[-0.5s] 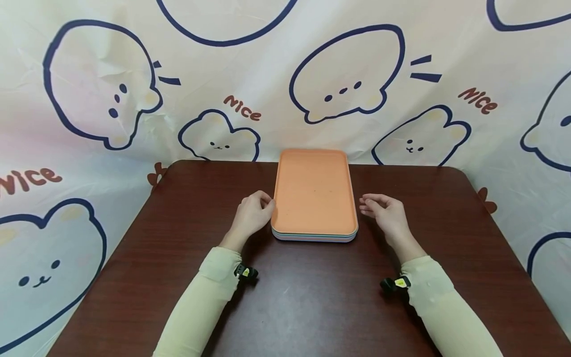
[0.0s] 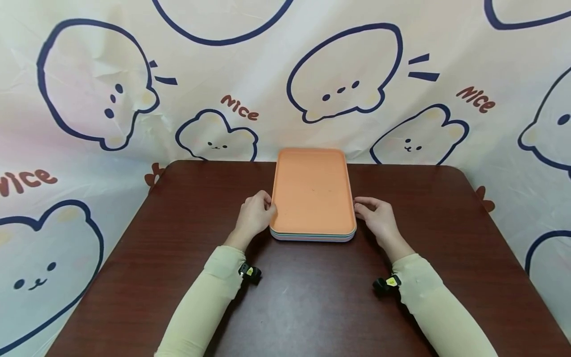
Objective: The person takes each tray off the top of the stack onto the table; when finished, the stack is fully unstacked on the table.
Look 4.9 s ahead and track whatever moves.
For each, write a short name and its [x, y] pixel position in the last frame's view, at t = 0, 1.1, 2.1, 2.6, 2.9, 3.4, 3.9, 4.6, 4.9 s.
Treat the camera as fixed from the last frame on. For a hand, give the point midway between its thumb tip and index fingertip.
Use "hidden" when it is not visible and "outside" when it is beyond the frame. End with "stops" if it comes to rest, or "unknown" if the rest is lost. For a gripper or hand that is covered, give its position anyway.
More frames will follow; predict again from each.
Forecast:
orange tray: [313, 189] [277, 189] [229, 191] [205, 193] [196, 193] stops
left hand: [266, 205] [230, 196] [180, 199] [154, 203] [145, 202] [148, 203] [154, 197] [207, 192] [222, 194]

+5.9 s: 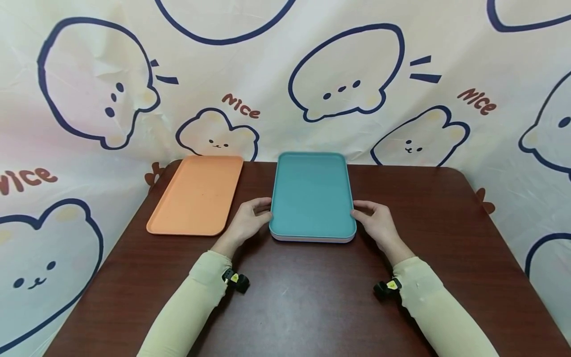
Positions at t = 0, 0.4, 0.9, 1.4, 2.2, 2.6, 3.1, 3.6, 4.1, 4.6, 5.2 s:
teal tray: [312, 193] [309, 194] [290, 193] [271, 192] [268, 191] [276, 192] [298, 192] [331, 193] [352, 199] [347, 199] [347, 200]
left hand: [266, 206] [263, 205] [243, 204] [224, 203] [222, 200] [225, 204] stops
right hand: [346, 206] [343, 207] [321, 205] [303, 205] [299, 203] [310, 199] [333, 199] [367, 203] [389, 207] [381, 209] [382, 206]

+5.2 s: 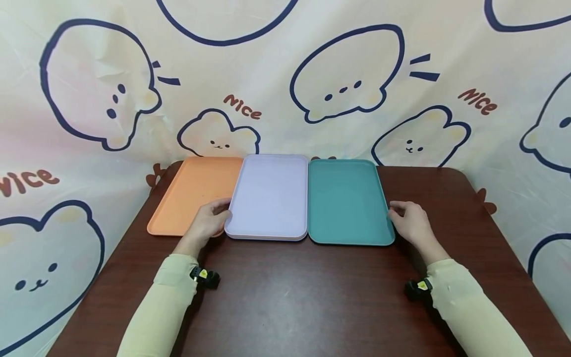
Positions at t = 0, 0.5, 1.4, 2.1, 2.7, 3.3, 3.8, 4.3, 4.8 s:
lavender tray: [269, 194] [269, 194] [269, 194] [270, 194] [283, 192] [314, 187] [356, 191] [402, 196] [428, 197]
right hand: [384, 206] [358, 199] [307, 201] [301, 206] [315, 197] [350, 193] [398, 196] [441, 205] [470, 207]

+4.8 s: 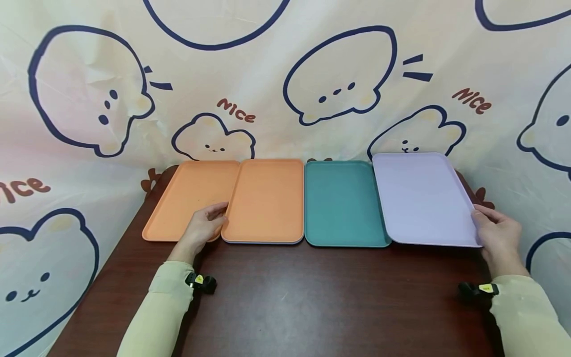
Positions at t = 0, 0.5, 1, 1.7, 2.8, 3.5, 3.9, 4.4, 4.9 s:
orange tray: [266, 199] [266, 199] [266, 199] [266, 199] [266, 199] [265, 200] [265, 199] [272, 197] [283, 202]
right hand: [466, 207] [468, 207] [466, 214] [405, 194] [312, 201] [295, 206] [296, 207] [302, 198] [318, 192]

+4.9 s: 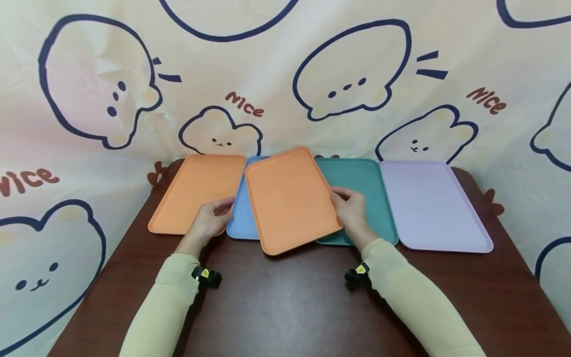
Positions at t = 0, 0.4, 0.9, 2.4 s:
orange tray: [289, 199] [301, 209] [311, 245] [316, 296]
right hand: [325, 190] [338, 192] [341, 208] [325, 247]

